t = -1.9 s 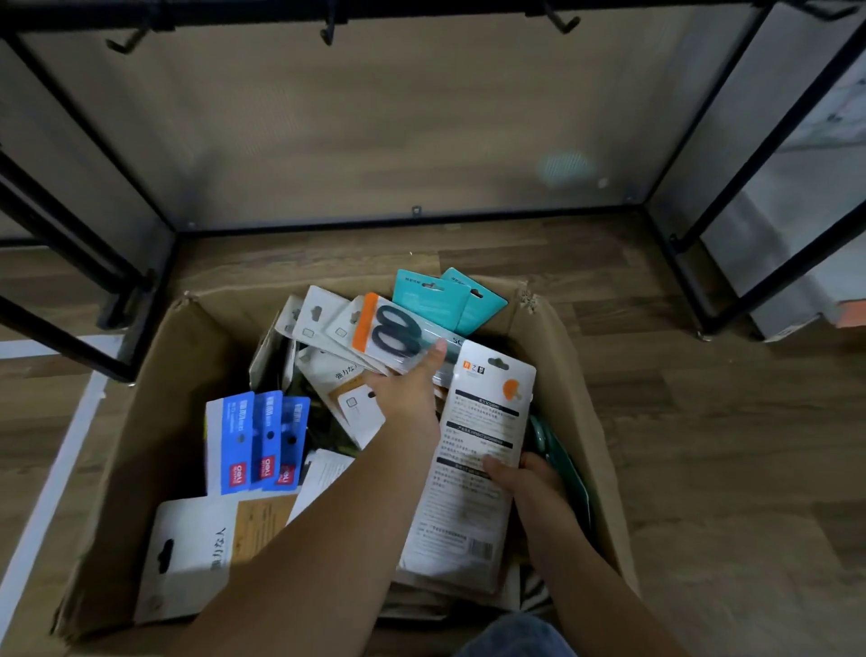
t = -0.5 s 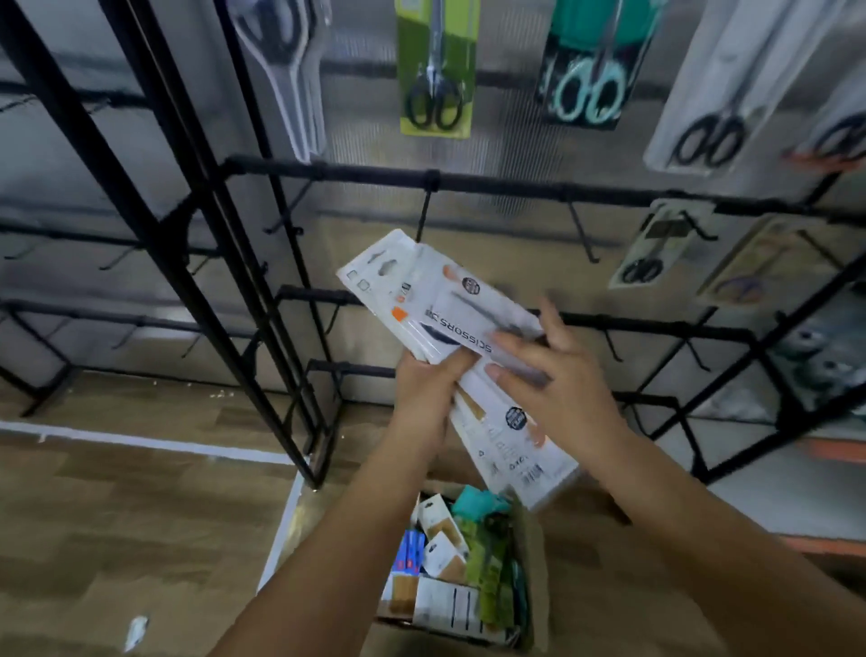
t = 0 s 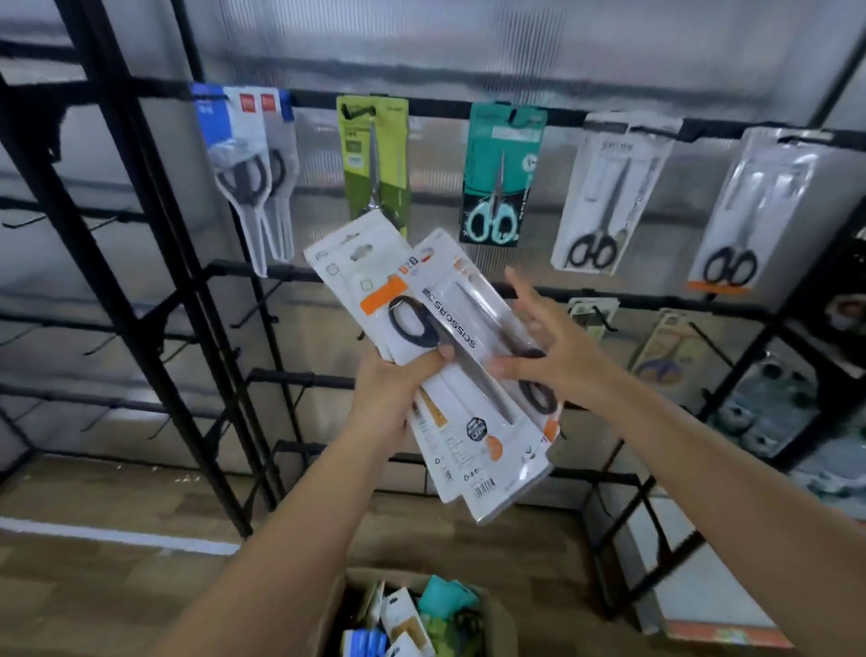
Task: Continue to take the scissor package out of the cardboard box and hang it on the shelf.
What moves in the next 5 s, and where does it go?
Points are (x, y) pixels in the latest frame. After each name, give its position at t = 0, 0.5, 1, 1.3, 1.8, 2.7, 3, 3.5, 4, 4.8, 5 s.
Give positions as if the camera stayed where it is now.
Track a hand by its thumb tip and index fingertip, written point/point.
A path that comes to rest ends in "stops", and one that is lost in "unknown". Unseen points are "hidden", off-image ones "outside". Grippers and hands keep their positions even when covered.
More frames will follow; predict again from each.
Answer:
white and orange scissors package: (490, 332) (654, 300) outside outside (821, 215) outside stops
white and orange scissors package: (449, 382) (537, 308) (653, 262) (685, 277) (699, 272) (682, 271) (666, 301) (639, 269) (731, 255) outside (854, 253)
white scissors package with gold label: hidden hidden hidden hidden hidden (520, 226) (489, 219) (494, 200) (460, 223) (536, 218) (536, 215)
white scissors package with gold label: hidden hidden hidden hidden hidden (619, 316) (593, 318) (597, 290) (563, 287) (629, 300) (629, 298)
left hand: (450, 353)/(440, 329) (538, 301)/(531, 277) (651, 264)/(645, 242) (668, 277)/(669, 257) (665, 262)/(653, 242) (597, 265)/(584, 268) (565, 261)/(552, 264) (585, 259)/(564, 250) (554, 268)/(527, 265) (614, 279)/(594, 273) (614, 274)/(593, 270)
right hand: (481, 368)/(503, 267) (622, 321)/(701, 242) outside (864, 266)/outside (784, 226)/(844, 181) (705, 286)/(714, 263) (707, 292)/(709, 263) (684, 248)/(678, 258) (763, 252)/(782, 232) outside outside

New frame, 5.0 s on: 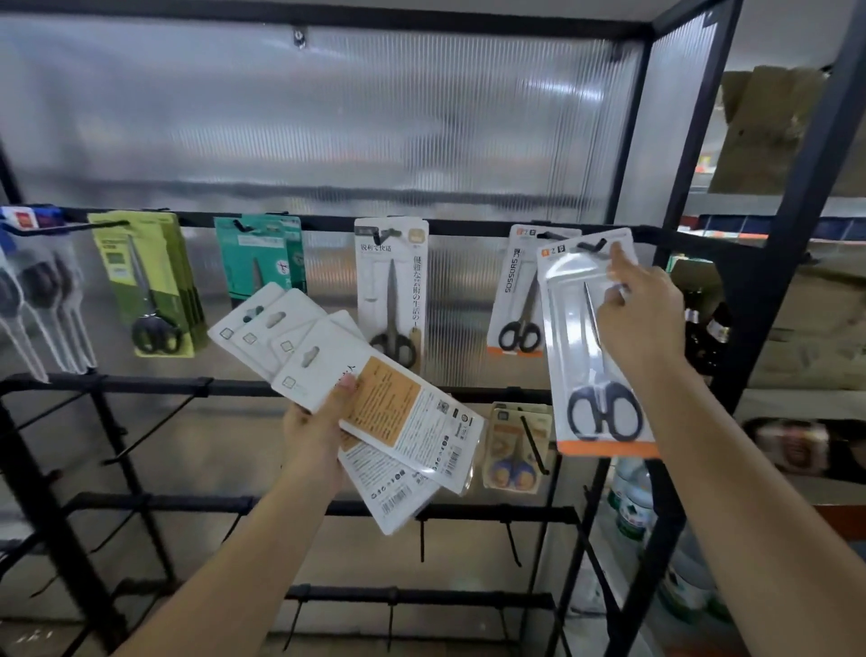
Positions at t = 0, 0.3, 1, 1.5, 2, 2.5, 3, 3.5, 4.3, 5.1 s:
white and orange scissors package: (597, 344) (537, 303) (529, 302) stops
white scissors package with gold label: (244, 322) (208, 328) (205, 324) (212, 332) (235, 344) (262, 358) (286, 346) (333, 294) (383, 339) (371, 352)
white scissors package with gold label: hidden hidden hidden hidden hidden (229, 378) (242, 389) (274, 395) (260, 421) (238, 400)
white scissors package with gold label: (380, 404) (365, 400) (379, 397) (341, 411) (326, 400) (210, 404) (205, 411) (215, 413) (174, 424) (140, 418)
left hand: (355, 380)/(339, 375) (328, 376)/(318, 375) (352, 415)/(353, 390) (348, 405)/(320, 377) (317, 384)/(306, 377) (264, 368)/(308, 354) (272, 390)/(310, 354) (293, 405)/(301, 380) (258, 428)/(256, 404) (235, 414)/(231, 387)
right hand: (617, 294)/(618, 237) (537, 319)/(546, 278) (397, 437)/(405, 435) (359, 459)/(366, 428) (350, 471)/(353, 407) (293, 494)/(300, 404) (310, 448)/(348, 371) (347, 412)/(367, 376) (398, 443)/(400, 441) (403, 437)/(396, 427)

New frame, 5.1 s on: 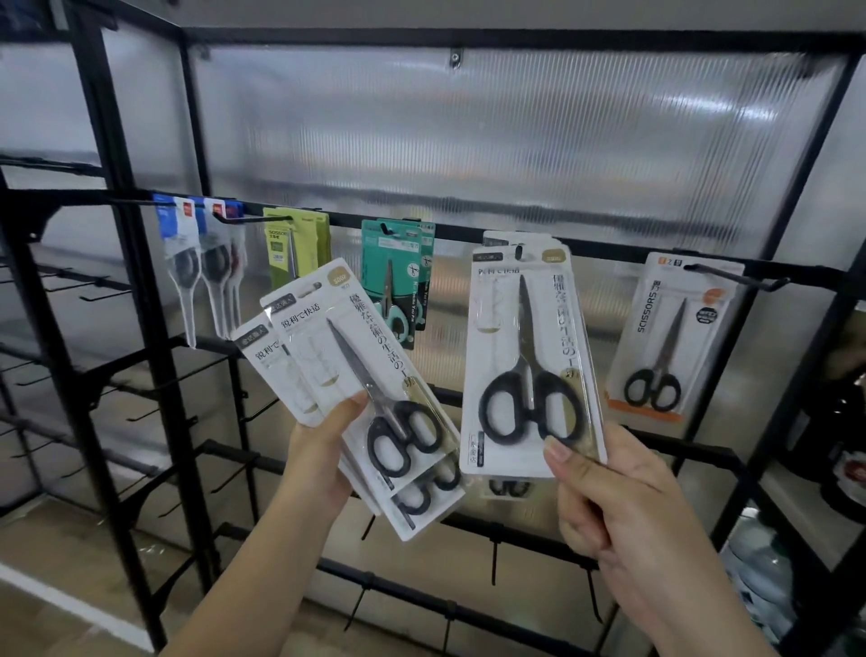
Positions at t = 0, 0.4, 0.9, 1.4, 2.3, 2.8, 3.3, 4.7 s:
white scissors package with gold label: (528, 363) (527, 324) (510, 311) hidden hidden hidden hidden hidden
white scissors package with gold label: (367, 386) (373, 383) (431, 377) (523, 354) (535, 358) (530, 358) (542, 367) hidden
white scissors package with gold label: hidden hidden hidden (432, 424) (398, 418) (404, 425) (392, 428) (520, 361)
white scissors package with gold label: (291, 386) (296, 382) (361, 393) (353, 368) (316, 370) (321, 382) (307, 385) (390, 392)
left hand: (366, 398)/(361, 373) (378, 390)/(369, 365) (429, 391)/(431, 378) (429, 406)/(425, 376) (393, 399)/(385, 368) (398, 407)/(390, 381) (386, 413)/(381, 386) (399, 433)/(402, 387)
right hand: (544, 454)/(533, 442) (522, 399)/(546, 380) (479, 435)/(499, 424) (539, 460)/(552, 450) (576, 457)/(600, 397) (562, 450)/(547, 445) (580, 431)/(554, 434) (545, 417)/(580, 363)

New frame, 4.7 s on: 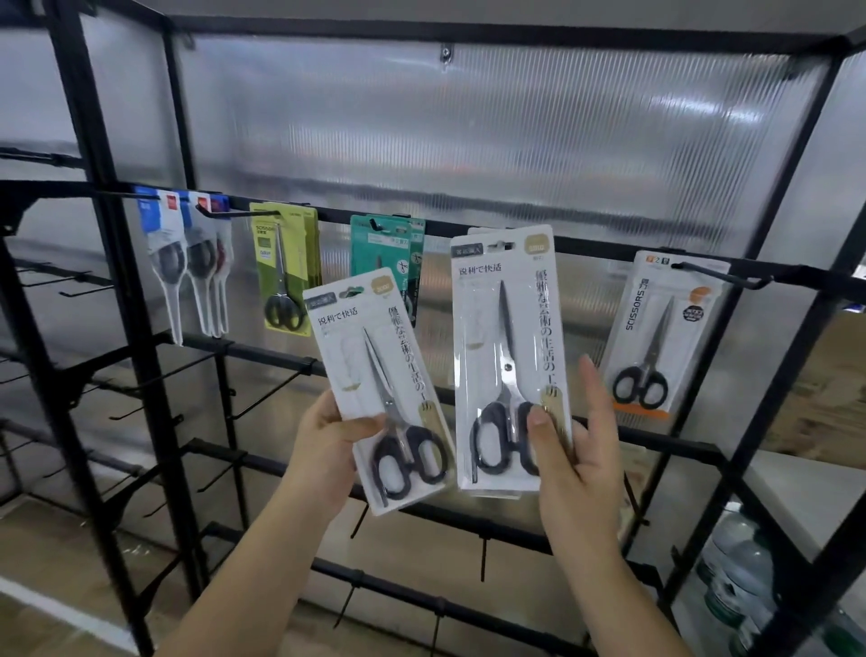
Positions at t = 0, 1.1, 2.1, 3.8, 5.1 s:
white scissors package with gold label: (509, 359) (503, 308) hidden hidden hidden
white scissors package with gold label: (379, 390) (427, 373) (504, 333) hidden hidden
left hand: (388, 431)/(391, 385) (436, 409)/(409, 366) (470, 363)/(467, 340) outside outside
right hand: (534, 415)/(569, 361) (448, 446)/(482, 374) (510, 382)/(534, 329) outside outside

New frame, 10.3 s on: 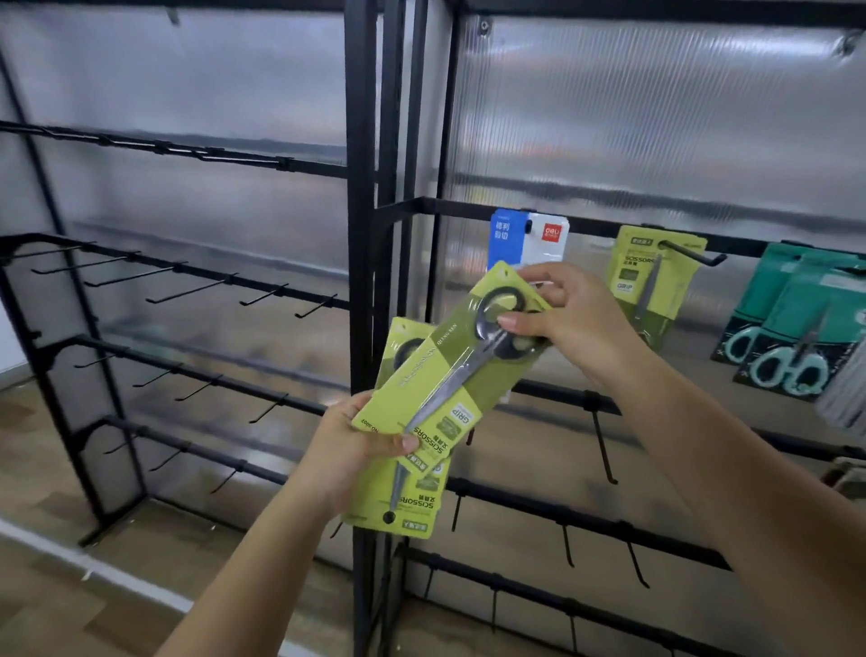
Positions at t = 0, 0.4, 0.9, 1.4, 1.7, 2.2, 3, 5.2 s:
lime green scissors package: (453, 368) (482, 428) (512, 367) (521, 362) (646, 372) (695, 357) hidden hidden
lime green scissors package: (402, 474) (435, 487) (487, 332) (496, 380) (565, 369) (563, 371) (706, 354) hidden
left hand: (422, 451)/(417, 406) (486, 449)/(481, 417) (443, 412)/(378, 361) (513, 389)/(509, 367) (595, 392)/(593, 378) (554, 402)/(569, 379) (645, 388)/(644, 370) outside
right hand: (491, 319)/(505, 273) (500, 374)/(501, 330) (560, 366)/(574, 342) (551, 448)/(588, 374) (621, 450)/(661, 417) (665, 420)/(749, 344) (734, 375)/(776, 293) outside

